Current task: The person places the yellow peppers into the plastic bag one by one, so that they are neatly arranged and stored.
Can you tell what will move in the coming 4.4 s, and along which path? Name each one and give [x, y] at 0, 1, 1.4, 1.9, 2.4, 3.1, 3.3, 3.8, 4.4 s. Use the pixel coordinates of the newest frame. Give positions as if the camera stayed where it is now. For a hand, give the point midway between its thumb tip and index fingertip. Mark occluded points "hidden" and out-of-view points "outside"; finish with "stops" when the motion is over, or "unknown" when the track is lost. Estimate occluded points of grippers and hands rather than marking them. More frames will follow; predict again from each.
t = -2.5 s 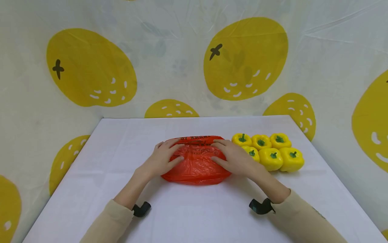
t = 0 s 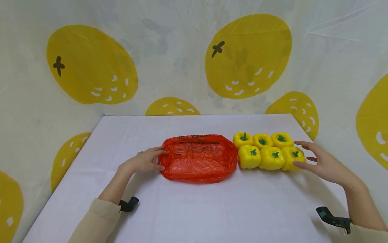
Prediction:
yellow bell pepper: [293, 159] [295, 160] [297, 159] [302, 153] [302, 140] [268, 129] [256, 127] [230, 133] [204, 140]
right hand: [300, 153] [302, 158] [304, 157] [311, 152] [311, 139] [276, 128] [264, 126] [235, 132] [209, 139]

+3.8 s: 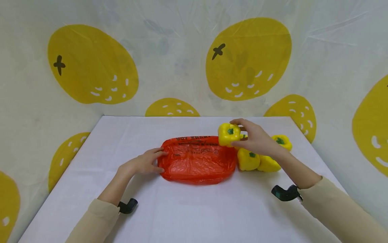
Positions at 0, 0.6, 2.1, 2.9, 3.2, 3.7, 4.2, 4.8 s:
yellow bell pepper: [229, 134] [204, 141] [179, 144] stops
right hand: [235, 134] [209, 140] [188, 140] [216, 141] [231, 138] [260, 131] [281, 131] [286, 140]

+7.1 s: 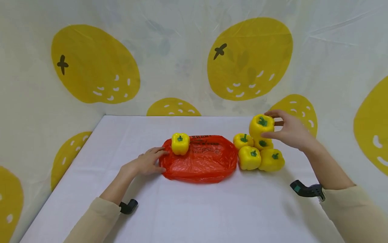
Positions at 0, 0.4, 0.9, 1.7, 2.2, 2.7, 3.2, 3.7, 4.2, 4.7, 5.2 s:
yellow bell pepper: [261, 126] [245, 128] [225, 137] [201, 152] [190, 158] [182, 162] [181, 162] stops
right hand: [267, 124] [250, 127] [229, 136] [206, 151] [195, 157] [187, 161] [186, 161] [185, 160] [185, 160] [197, 158] [216, 156]

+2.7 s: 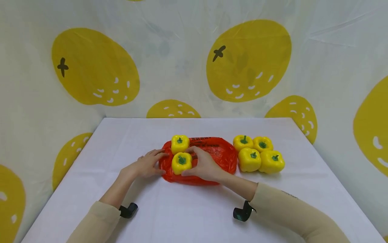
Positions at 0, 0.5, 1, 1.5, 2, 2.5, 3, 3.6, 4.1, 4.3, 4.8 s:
right hand: [186, 163] [185, 162] [184, 162] [184, 161] [197, 159] [216, 157] [245, 149] [273, 146] [277, 156] [277, 158] [278, 160]

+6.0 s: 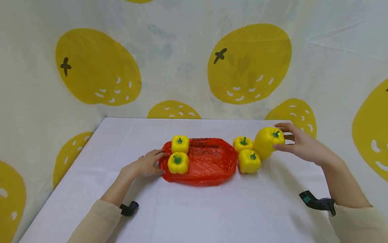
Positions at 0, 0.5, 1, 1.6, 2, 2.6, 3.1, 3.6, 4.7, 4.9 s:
yellow bell pepper: [270, 138] [247, 134] [225, 137] [205, 145] [199, 146] stops
right hand: [279, 137] [255, 132] [231, 135] [210, 143] [204, 144] [204, 145] [217, 143] [250, 137] [268, 146] [267, 147]

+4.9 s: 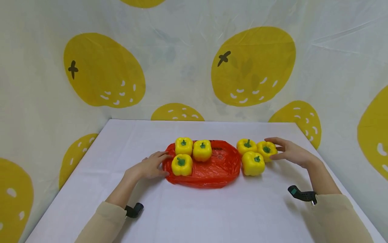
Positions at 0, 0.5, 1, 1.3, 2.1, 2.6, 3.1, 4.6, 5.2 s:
yellow bell pepper: [267, 151] [267, 151] [270, 148] [275, 142] [257, 138] [238, 146] [222, 155] [203, 166] [202, 166]
right hand: [271, 150] [273, 151] [277, 147] [282, 142] [264, 138] [244, 147] [229, 155] [210, 166] [211, 166]

